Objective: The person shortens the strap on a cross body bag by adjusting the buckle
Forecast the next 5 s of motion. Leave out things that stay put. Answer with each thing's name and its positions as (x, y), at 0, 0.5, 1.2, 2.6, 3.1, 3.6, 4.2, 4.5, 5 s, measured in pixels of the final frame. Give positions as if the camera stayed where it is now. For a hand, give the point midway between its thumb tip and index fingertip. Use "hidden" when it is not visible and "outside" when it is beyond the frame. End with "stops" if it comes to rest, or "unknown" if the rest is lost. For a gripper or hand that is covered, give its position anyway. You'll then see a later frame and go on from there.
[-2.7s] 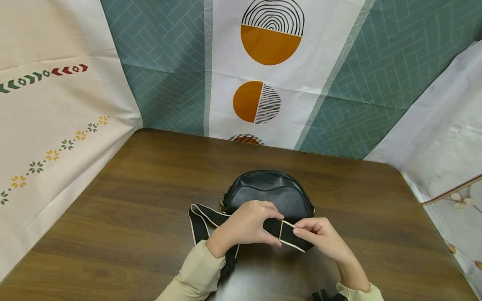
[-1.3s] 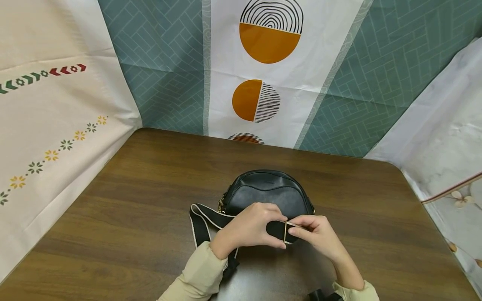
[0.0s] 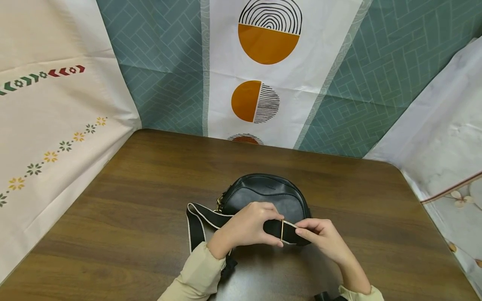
left hand: (282, 234) (281, 236) (280, 237) (283, 241) (283, 241) (283, 241) (286, 246) (290, 243) (290, 235)
right hand: (292, 232) (289, 232) (284, 231) (285, 237) (287, 246) (288, 248) (285, 248) (285, 242) (280, 240)

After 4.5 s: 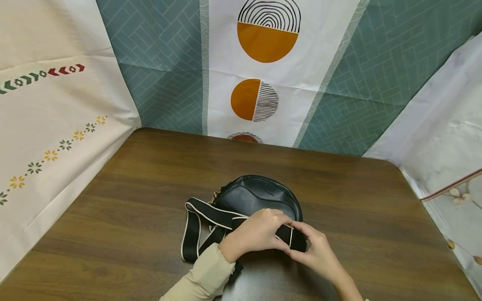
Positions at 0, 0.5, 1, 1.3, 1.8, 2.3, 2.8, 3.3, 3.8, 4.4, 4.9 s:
left hand: (289, 239) (289, 231) (265, 215) (254, 217) (246, 216) (241, 221) (242, 220) (244, 221) (245, 225) (224, 221) (206, 218)
right hand: (285, 238) (280, 236) (286, 238) (290, 238) (292, 234) (294, 234) (296, 234) (297, 233) (295, 235) (297, 237) (302, 233)

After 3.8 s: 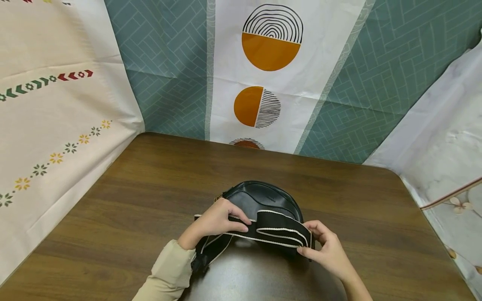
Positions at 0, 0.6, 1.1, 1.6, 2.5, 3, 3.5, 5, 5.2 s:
left hand: (248, 229) (227, 224) (210, 221) (196, 219) (176, 212) (164, 209) (166, 212) (212, 222) (219, 225)
right hand: (298, 240) (300, 241) (305, 238) (309, 240) (312, 242) (315, 244) (328, 249) (348, 261) (347, 262)

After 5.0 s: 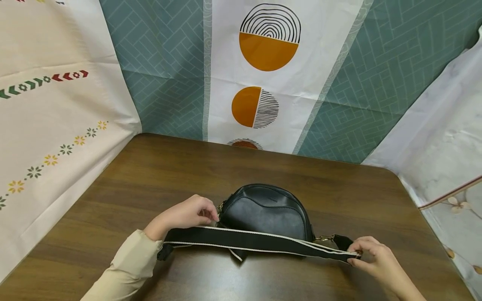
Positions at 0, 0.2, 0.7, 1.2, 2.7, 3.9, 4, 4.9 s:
left hand: (211, 223) (218, 226) (225, 230) (227, 227) (236, 240) (234, 235) (233, 235) (222, 233)
right hand: (348, 261) (347, 262) (344, 263) (344, 259) (329, 264) (339, 248) (341, 248) (350, 244)

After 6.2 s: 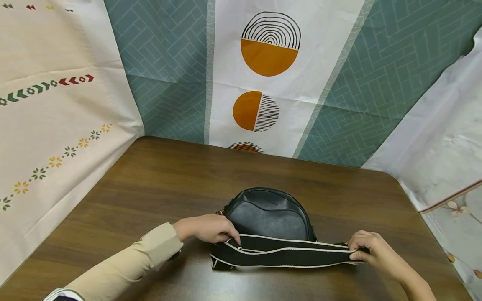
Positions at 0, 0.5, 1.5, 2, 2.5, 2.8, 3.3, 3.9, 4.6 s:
left hand: (232, 242) (223, 254) (200, 252) (204, 253) (202, 248) (202, 251) (197, 236) (194, 226) (182, 227)

